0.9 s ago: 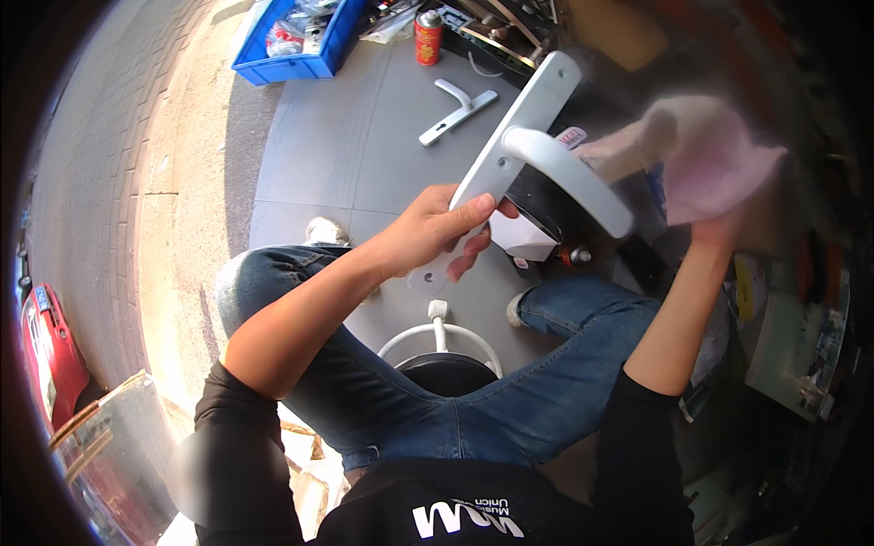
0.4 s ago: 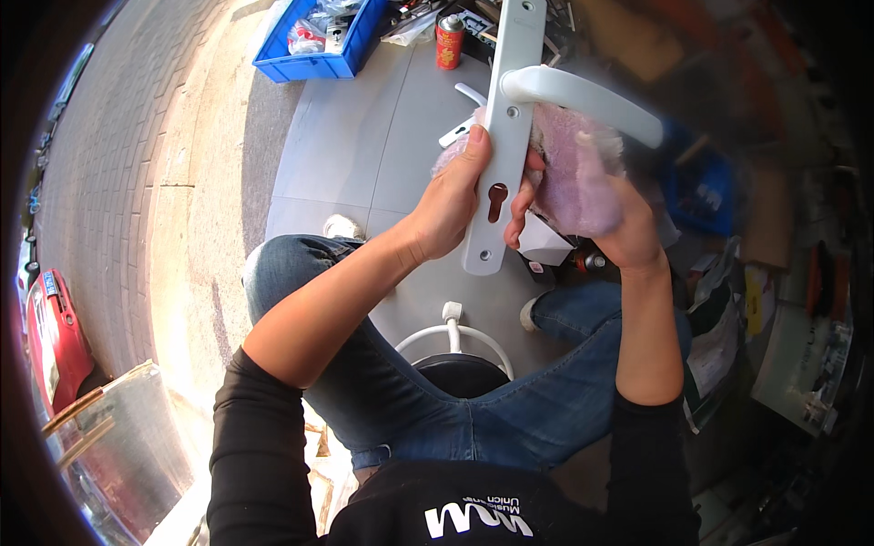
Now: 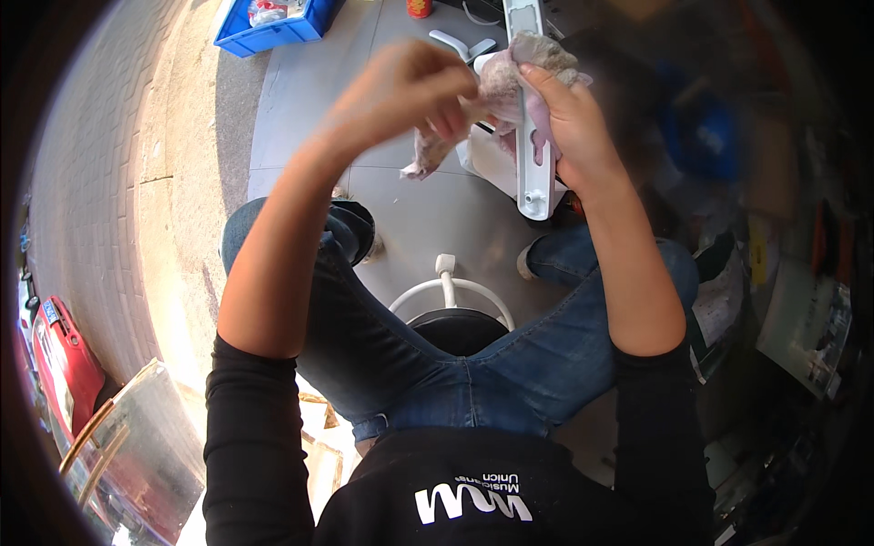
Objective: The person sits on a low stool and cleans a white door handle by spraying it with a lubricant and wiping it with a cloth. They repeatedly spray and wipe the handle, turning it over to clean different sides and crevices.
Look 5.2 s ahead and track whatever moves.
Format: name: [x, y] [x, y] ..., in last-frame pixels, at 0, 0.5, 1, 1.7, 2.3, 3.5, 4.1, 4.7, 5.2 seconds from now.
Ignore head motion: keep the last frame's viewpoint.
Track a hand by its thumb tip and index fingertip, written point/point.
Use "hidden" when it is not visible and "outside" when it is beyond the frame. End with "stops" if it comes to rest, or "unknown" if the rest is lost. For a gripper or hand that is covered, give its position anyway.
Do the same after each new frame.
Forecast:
white door handle with backplate: [531, 102] [462, 138] [439, 107] [443, 111] [582, 97] [531, 96] [471, 131] [557, 159] [540, 84]
pink cleaning cloth: [503, 96] [422, 164] [448, 217] [505, 163] [536, 55] [568, 101] [491, 105] [581, 114] [679, 166]
left hand: [475, 75]/[470, 105] outside outside [482, 120]/[457, 62] [516, 216]/[506, 193] [515, 150]/[509, 121] [460, 163]/[454, 178] [521, 165]/[509, 180] [541, 134]/[546, 136]
right hand: [527, 68]/[504, 72] [444, 114]/[423, 128] [472, 157]/[439, 175] [536, 88]/[463, 101] [625, 63]/[599, 34] [531, 122]/[530, 96] [445, 143]/[469, 140] [527, 129]/[553, 141] [758, 176]/[781, 172]

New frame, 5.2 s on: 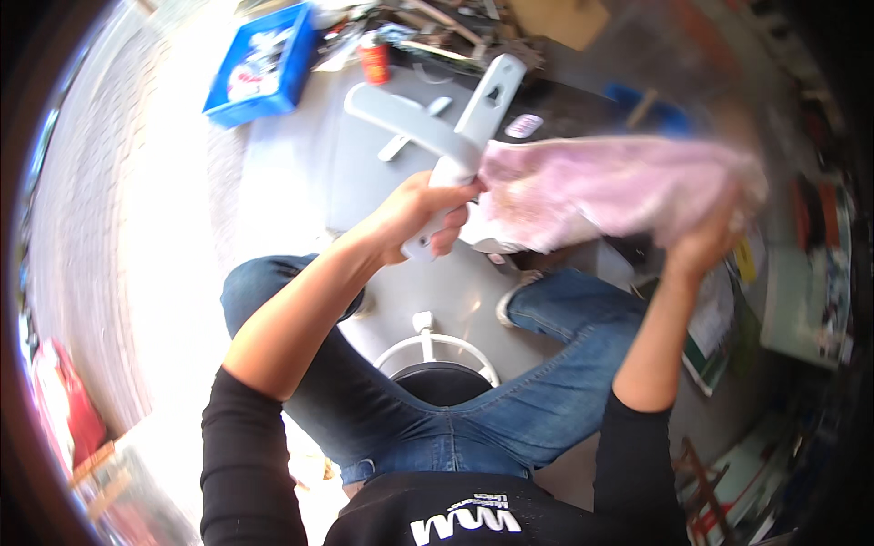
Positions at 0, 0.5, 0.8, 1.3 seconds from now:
white door handle with backplate: [467, 143] [463, 141] [496, 175] [520, 199]
pink cleaning cloth: [615, 188] [568, 170] [495, 161] [496, 172]
left hand: [471, 190]/[481, 190] [473, 216]/[477, 202] [485, 259]/[490, 241] [503, 268]/[491, 278]
right hand: [694, 173]/[723, 159] [614, 161]/[600, 145] [519, 169]/[512, 139] [587, 123]/[574, 113]

